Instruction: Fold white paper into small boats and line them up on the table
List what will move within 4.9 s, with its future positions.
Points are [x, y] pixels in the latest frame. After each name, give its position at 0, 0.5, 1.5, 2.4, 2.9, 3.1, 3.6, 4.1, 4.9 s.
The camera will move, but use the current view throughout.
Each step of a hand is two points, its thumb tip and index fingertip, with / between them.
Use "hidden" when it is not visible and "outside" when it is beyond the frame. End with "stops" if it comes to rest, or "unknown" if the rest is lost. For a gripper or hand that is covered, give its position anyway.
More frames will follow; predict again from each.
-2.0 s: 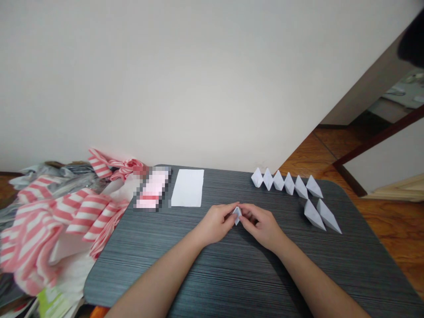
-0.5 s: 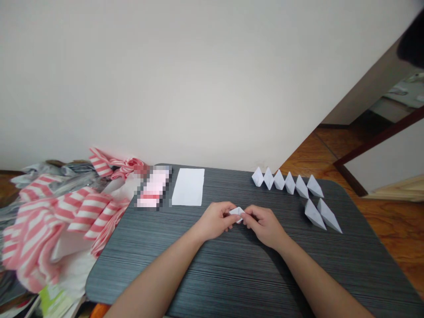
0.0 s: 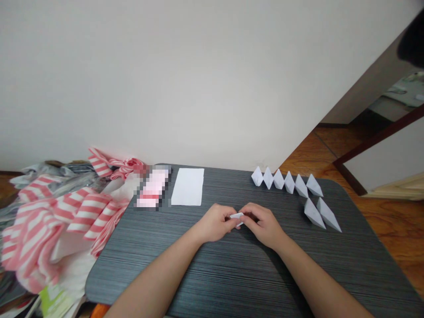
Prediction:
white paper boat: [237, 217] [239, 216] [240, 214] [239, 220] [239, 215] [239, 211] [240, 202] [240, 205] [242, 210]
left hand: [243, 220]/[240, 228] [242, 222]/[240, 230] [242, 221]/[240, 229] [240, 212]/[238, 222] [236, 208]/[239, 213] [233, 203]/[238, 205] [227, 198]/[227, 200] [232, 205]/[231, 201] [237, 209]/[239, 214]
right hand: [242, 217]/[240, 219] [244, 215]/[243, 219] [246, 212]/[247, 219] [243, 215]/[244, 222] [246, 210]/[246, 217] [249, 208]/[246, 211] [257, 202]/[254, 203] [256, 206]/[254, 206] [247, 214]/[247, 210]

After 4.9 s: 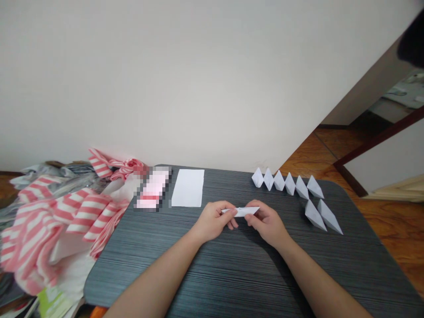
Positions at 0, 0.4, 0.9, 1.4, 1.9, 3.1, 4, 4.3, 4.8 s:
left hand: [237, 210]/[239, 215] [238, 211]/[239, 215] [239, 213]/[239, 219] [239, 218]/[239, 226] [239, 220]/[239, 228] [239, 217]/[239, 227] [239, 214]/[239, 224] [240, 215]/[241, 225] [236, 208]/[238, 213]
right hand: [247, 216]/[247, 211] [247, 213]/[247, 219] [246, 211]/[248, 221] [242, 216]/[243, 221] [242, 216]/[245, 225] [246, 214]/[247, 223] [249, 211]/[246, 218] [245, 215]/[247, 226] [246, 213]/[245, 220]

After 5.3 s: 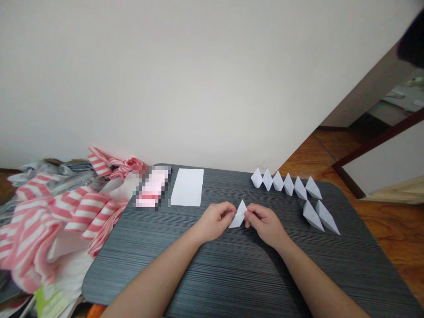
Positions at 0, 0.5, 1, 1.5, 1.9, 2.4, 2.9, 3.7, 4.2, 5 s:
right hand: [246, 213]/[246, 221] [245, 214]/[240, 217] stops

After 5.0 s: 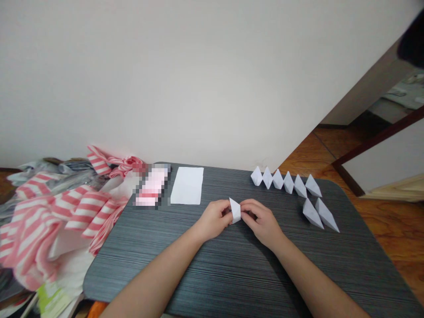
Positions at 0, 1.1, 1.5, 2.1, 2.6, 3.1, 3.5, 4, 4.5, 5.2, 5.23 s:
white paper boat: [235, 211] [236, 210] [236, 210] [237, 206] [239, 213] [277, 205] [297, 207] [293, 210] [293, 213] [302, 211] [302, 211]
left hand: [236, 215]/[237, 217] [235, 215]/[239, 215] [235, 215]/[239, 215] [232, 206]/[237, 206] [235, 212]/[242, 209] [235, 209]/[239, 195] [236, 209]/[241, 200] [236, 209]/[240, 201] [234, 211]/[239, 203] stops
right hand: [244, 213]/[239, 214] [244, 214]/[239, 215] [243, 213]/[239, 215] [248, 213]/[241, 215] [252, 215]/[245, 214] [285, 217]/[285, 222] [298, 220]/[303, 230] [299, 224]/[299, 223] [297, 231]/[305, 229] [307, 228]/[302, 222] [307, 228]/[301, 222]

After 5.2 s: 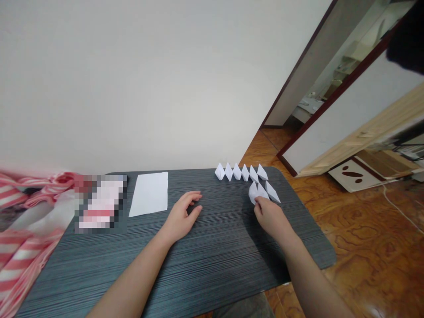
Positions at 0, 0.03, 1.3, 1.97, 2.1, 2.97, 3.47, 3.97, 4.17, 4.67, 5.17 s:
white paper sheet: [150, 193] [150, 193] [149, 189] [177, 181] [183, 183] [202, 204] [203, 209] [202, 205] [203, 204] stops
left hand: [200, 207]/[204, 199] [200, 207]/[204, 199] [166, 192]/[161, 181] [176, 194]/[179, 185] [176, 193]/[181, 185] [189, 198]/[193, 194] [184, 196]/[190, 193] [191, 199]/[188, 189] [191, 199]/[189, 188] [192, 199]/[192, 205] [192, 200]/[193, 206]
right hand: [258, 205]/[255, 202] [258, 205]/[254, 202] [211, 209]/[206, 205] [207, 206]/[201, 202] [206, 206]/[201, 199] [212, 200]/[206, 195] [215, 200]/[206, 200] [215, 196]/[210, 187] [210, 200]/[208, 190] [213, 197]/[212, 187] [214, 196]/[212, 187]

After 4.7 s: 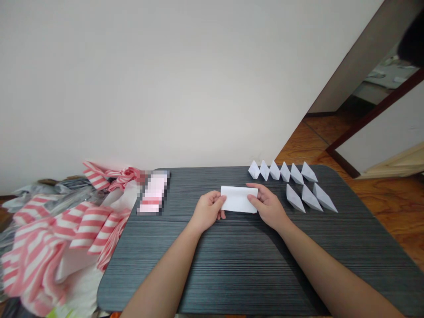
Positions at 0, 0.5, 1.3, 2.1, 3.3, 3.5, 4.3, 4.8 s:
white paper sheet: [239, 200] [239, 201] [249, 225] [249, 225] [240, 213] [240, 211] [233, 198] [233, 198]
left hand: [227, 197]/[227, 203] [227, 198]/[227, 204] [236, 214]/[232, 220] [235, 212]/[232, 218] [228, 201]/[228, 208] [227, 199]/[228, 205] [225, 195]/[228, 201] [228, 198]/[229, 205]
right hand: [249, 197]/[247, 186] [250, 196]/[247, 186] [243, 208]/[242, 213] [244, 206]/[242, 212] [248, 204]/[249, 215] [249, 203]/[250, 214] [246, 199]/[246, 210] [244, 201]/[244, 211]

